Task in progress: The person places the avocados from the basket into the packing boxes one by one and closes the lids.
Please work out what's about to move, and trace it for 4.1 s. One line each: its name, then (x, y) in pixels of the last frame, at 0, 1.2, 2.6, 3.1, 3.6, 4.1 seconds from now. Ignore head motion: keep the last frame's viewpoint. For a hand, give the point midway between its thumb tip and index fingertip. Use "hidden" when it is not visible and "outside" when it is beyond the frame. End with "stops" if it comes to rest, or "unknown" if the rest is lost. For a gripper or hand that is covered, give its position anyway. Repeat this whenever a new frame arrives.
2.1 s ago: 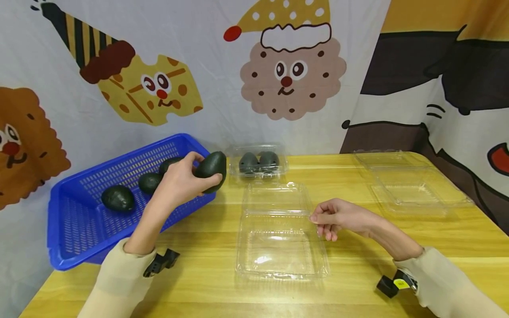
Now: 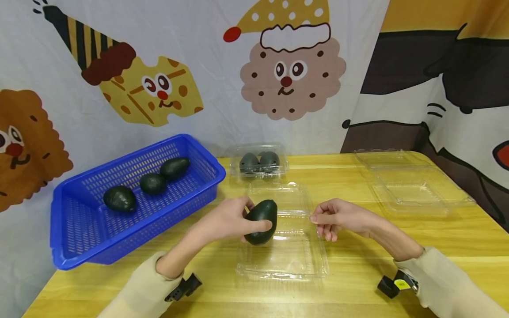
dark green avocado: (261, 222) (276, 248) (300, 251) (299, 250) (294, 248) (293, 249)
left hand: (264, 222) (280, 252) (299, 249) (296, 248) (289, 241) (281, 228)

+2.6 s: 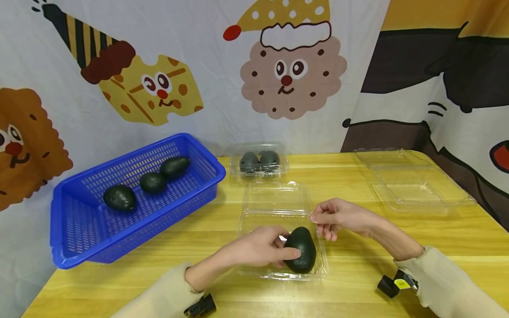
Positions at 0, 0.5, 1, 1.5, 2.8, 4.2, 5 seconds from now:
left hand: (299, 248) (296, 247) (289, 240) (281, 227) (248, 195) (190, 159) (159, 161)

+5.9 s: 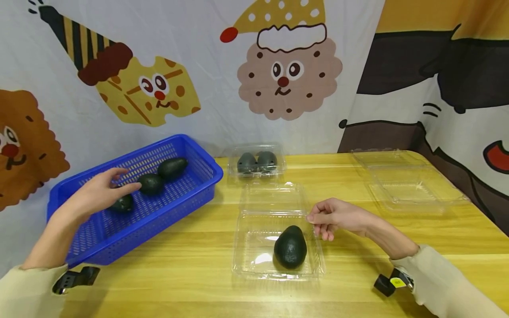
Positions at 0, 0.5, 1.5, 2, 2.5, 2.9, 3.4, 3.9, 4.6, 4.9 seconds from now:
dark green avocado: (119, 201) (119, 201) (114, 203) (120, 212) (119, 209) (125, 201) (135, 195) (144, 190) (155, 183) (162, 182)
left hand: (132, 177) (124, 184) (117, 201) (121, 209) (119, 208) (124, 199) (135, 191) (145, 187) (156, 181) (163, 180)

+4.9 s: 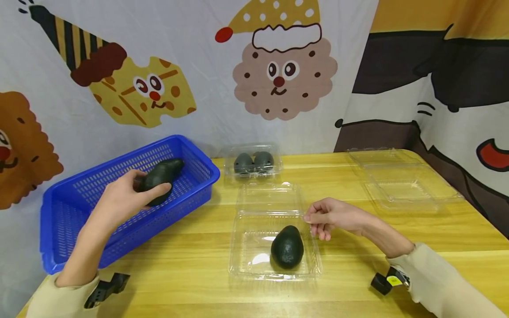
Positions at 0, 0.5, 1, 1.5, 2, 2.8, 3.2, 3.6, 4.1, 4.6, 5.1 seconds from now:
dark green avocado: (157, 185) (162, 186) (176, 189) (193, 195) (210, 199) (234, 209) (244, 218) (256, 226) (264, 233) (265, 239) (265, 240)
left hand: (159, 181) (166, 181) (180, 186) (197, 192) (215, 198) (240, 210) (248, 220) (262, 227) (269, 236) stops

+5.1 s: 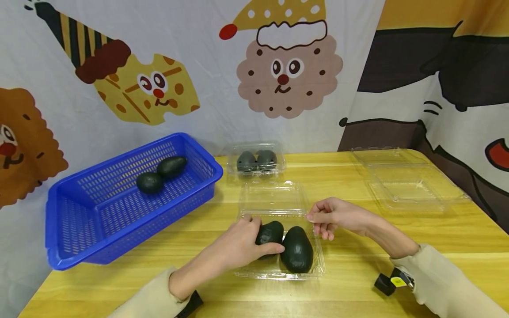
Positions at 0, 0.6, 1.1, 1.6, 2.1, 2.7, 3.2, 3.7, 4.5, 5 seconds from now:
clear plastic clamshell box: (276, 232) (276, 232) (276, 232) (276, 232) (276, 232) (276, 233) (278, 236) (278, 236) (278, 225) (278, 222)
left hand: (274, 239) (269, 233) (258, 220) (246, 206) (243, 207) (244, 209) (244, 217) (243, 218) (242, 209) (241, 206)
right hand: (310, 224) (311, 224) (310, 223) (310, 217) (310, 212) (310, 210) (311, 213) (311, 216) (312, 208) (312, 205)

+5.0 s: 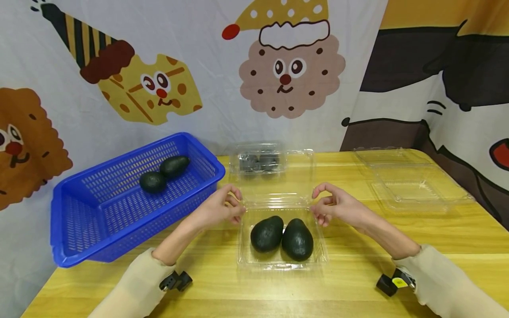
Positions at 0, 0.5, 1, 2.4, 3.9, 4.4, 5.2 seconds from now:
clear plastic clamshell box: (280, 222) (280, 222) (280, 224) (280, 227) (278, 205) (277, 204) (276, 201)
left hand: (243, 206) (243, 203) (243, 201) (243, 212) (243, 204) (245, 212) (246, 224)
right hand: (314, 205) (315, 204) (315, 200) (318, 216) (316, 202) (316, 210) (313, 222)

